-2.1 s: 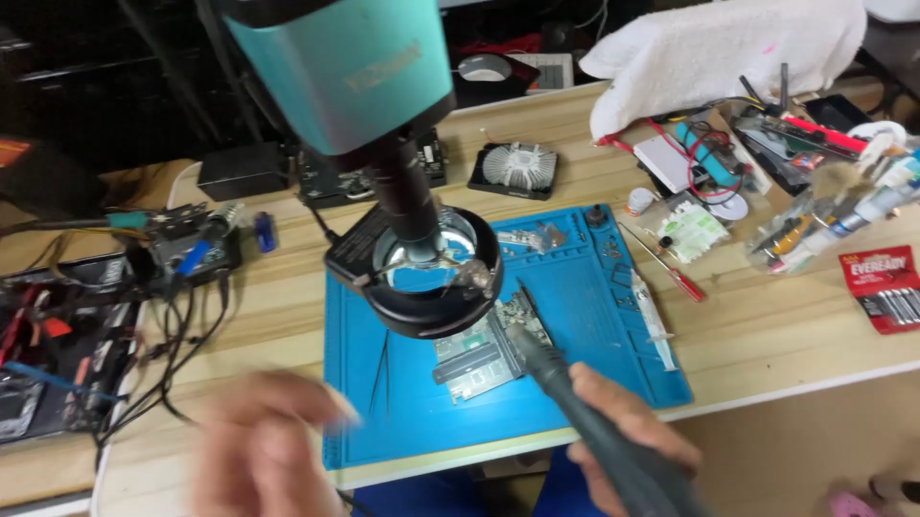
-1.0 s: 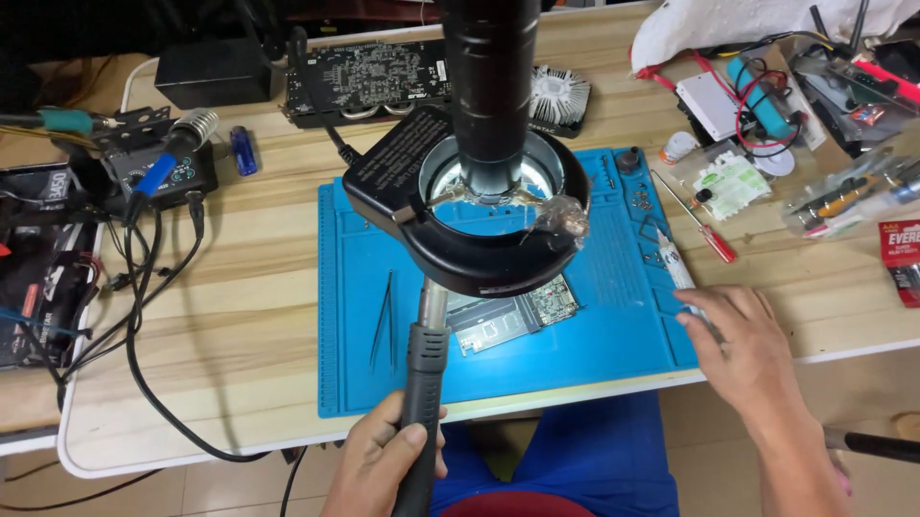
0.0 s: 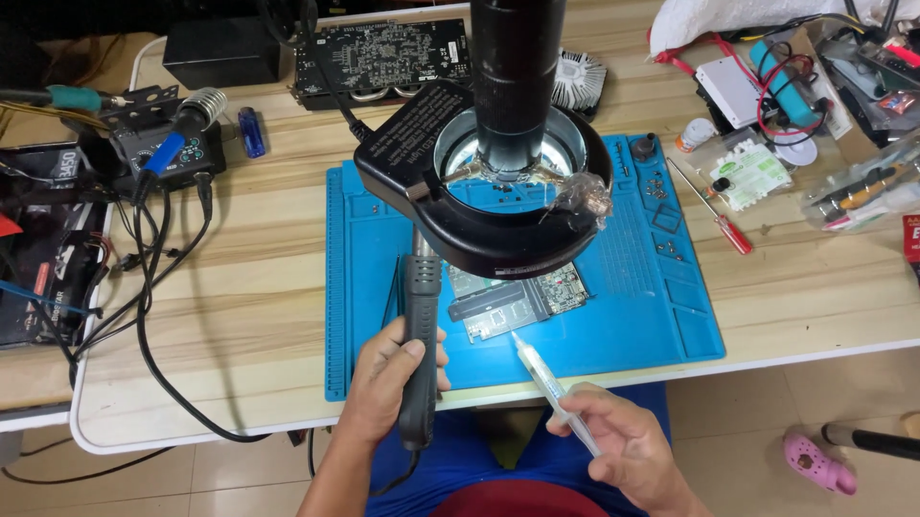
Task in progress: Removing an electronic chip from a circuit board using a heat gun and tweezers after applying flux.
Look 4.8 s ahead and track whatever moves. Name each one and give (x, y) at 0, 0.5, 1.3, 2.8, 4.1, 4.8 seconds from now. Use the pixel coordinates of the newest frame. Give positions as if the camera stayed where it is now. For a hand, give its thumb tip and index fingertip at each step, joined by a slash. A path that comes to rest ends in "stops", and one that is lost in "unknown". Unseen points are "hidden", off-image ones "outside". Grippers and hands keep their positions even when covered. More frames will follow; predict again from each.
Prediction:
flux syringe: (555, 393) (545, 386) (545, 385) (563, 373) stops
right hand: (599, 464)/(561, 406) (590, 446)/(552, 397) (588, 448)/(552, 396) (605, 430)/(572, 374) (601, 415)/(565, 368) (605, 422)/(570, 376)

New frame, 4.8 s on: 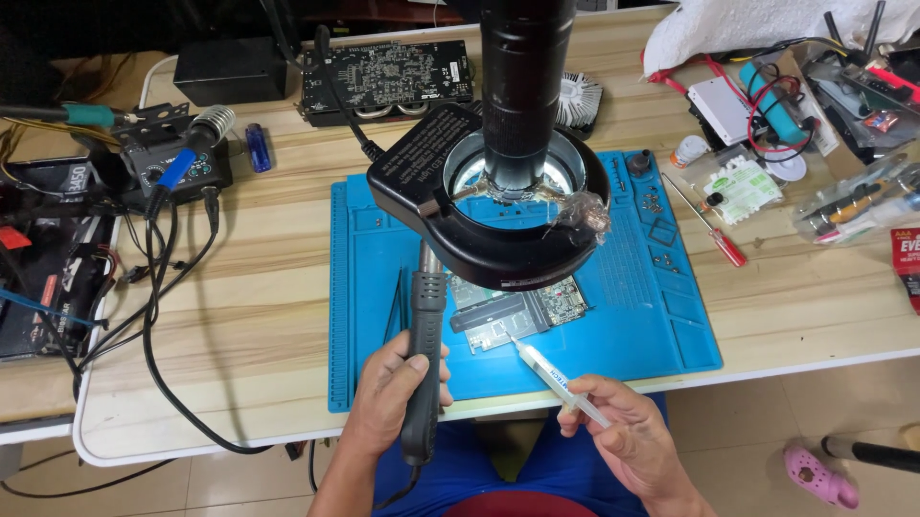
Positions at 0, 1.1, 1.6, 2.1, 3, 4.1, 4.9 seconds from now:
dark gray heat gun: (423, 356) (425, 357) (425, 357) (426, 358) (425, 359) (423, 356) (476, 381)
flux syringe: (562, 386) (513, 403) (512, 403) (513, 404) (525, 411) (575, 360) (718, 266)
left hand: (424, 355)/(446, 346) (425, 357)/(448, 346) (425, 356)/(447, 348) (425, 355)/(448, 348) (425, 356)/(447, 349) (424, 351)/(444, 347) (483, 392)/(492, 366)
right hand: (605, 432)/(570, 386) (515, 471)/(503, 417) (512, 473)/(503, 418) (513, 479)/(504, 421) (528, 488)/(516, 427) (607, 423)/(582, 371) (644, 339)/(661, 313)

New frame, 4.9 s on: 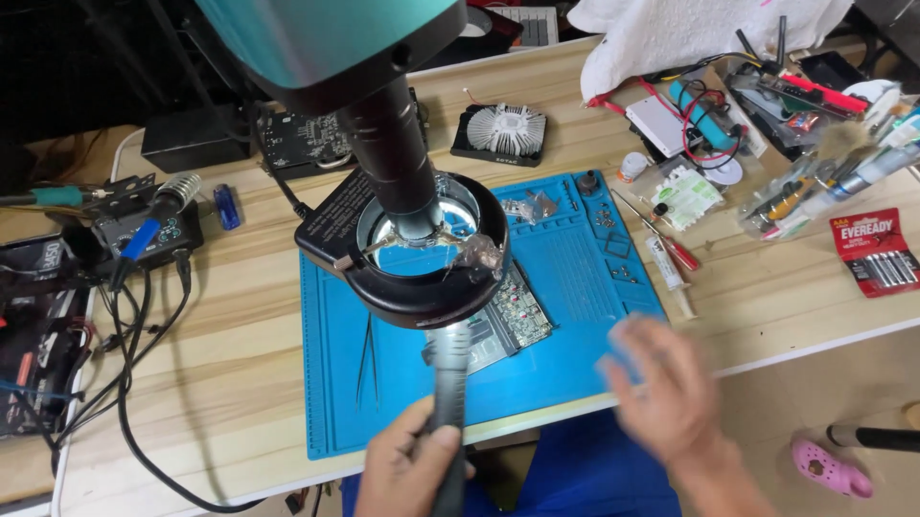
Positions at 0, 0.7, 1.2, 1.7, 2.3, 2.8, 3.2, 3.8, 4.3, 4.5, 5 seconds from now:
dark gray heat gun: (448, 416) (637, 398) (587, 382) (586, 389) (586, 384) (584, 385) (594, 372) stops
black tweezers: (367, 359) (367, 359) (367, 359) (367, 359) (356, 346) (376, 351) (371, 368) (378, 372) (405, 361) (407, 359) (417, 363)
left hand: (455, 427)/(465, 399) outside/(523, 508) (448, 502)/(459, 476) (386, 386)/(366, 378) (367, 373)/(363, 376) (396, 360)/(383, 345) (384, 364)/(387, 356) (392, 368)/(395, 359) (412, 360)/(415, 350) (413, 358)/(413, 345) (421, 360)/(417, 349)
right hand: (608, 357)/(618, 330) (586, 399)/(602, 339) (524, 402)/(519, 356) (529, 402)/(550, 344) (533, 392)/(547, 337) (534, 404)/(552, 347) (542, 388)/(563, 324) (538, 389)/(559, 324) (535, 387)/(557, 329) (533, 384)/(557, 322) (536, 392)/(562, 333)

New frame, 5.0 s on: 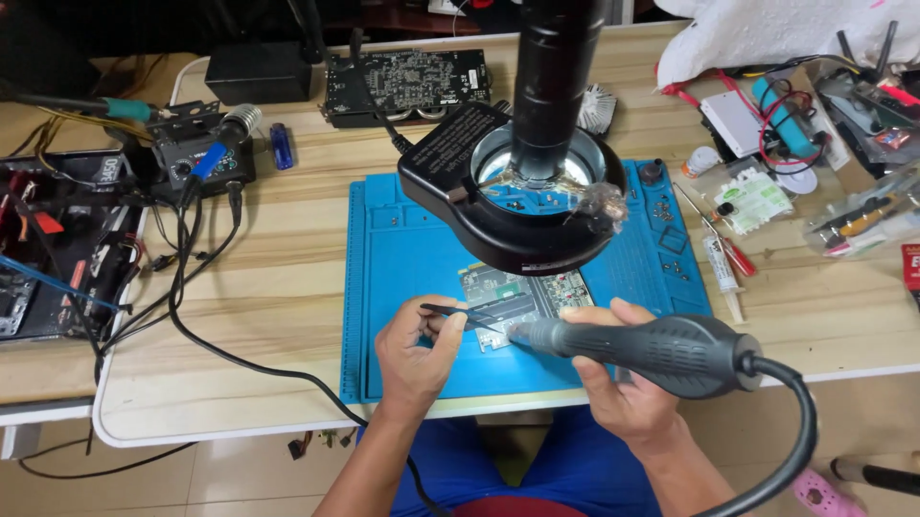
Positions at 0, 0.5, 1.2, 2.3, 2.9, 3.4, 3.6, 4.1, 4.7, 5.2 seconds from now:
dark gray heat gun: (635, 349) (647, 353) (639, 342) (638, 343) (644, 338) (630, 336) (631, 333) (634, 330) (644, 326) (650, 329)
right hand: (579, 361)/(614, 306) (595, 369)/(623, 311) (586, 361)/(624, 296) (586, 363)/(620, 295) (587, 352)/(627, 289) (577, 356)/(615, 288) (579, 353)/(611, 290) (585, 350)/(609, 288) (594, 347)/(620, 286) (593, 345)/(622, 285)

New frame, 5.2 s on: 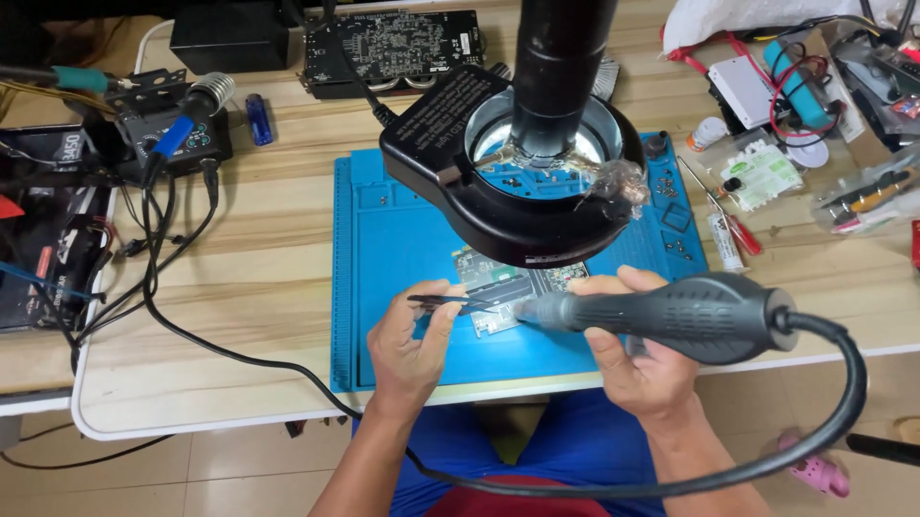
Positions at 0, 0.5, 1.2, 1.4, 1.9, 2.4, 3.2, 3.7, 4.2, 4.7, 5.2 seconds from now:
dark gray heat gun: (654, 314) (648, 311) (643, 316) (627, 319) (627, 313) (637, 314) (631, 319) (621, 318) (641, 320) (639, 320) (627, 319)
right hand: (593, 331)/(625, 268) (585, 327)/(618, 266) (584, 329)/(618, 268) (568, 334)/(606, 268) (567, 337)/(601, 269) (581, 328)/(612, 270) (575, 340)/(589, 287) (566, 341)/(597, 275) (586, 334)/(617, 275) (583, 330)/(611, 273) (575, 341)/(596, 279)

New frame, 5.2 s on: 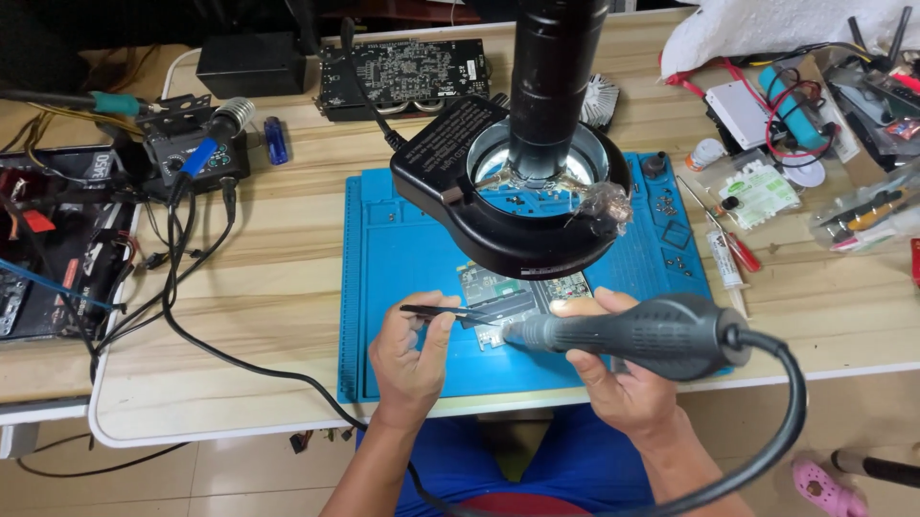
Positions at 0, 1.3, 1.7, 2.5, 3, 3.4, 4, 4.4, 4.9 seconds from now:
right hand: (576, 356)/(597, 295) (582, 350)/(610, 293) (580, 350)/(609, 294) (585, 351)/(614, 294) (580, 351)/(610, 295) (585, 349)/(615, 294) (581, 352)/(605, 294) (582, 353)/(603, 296) (586, 357)/(608, 301)

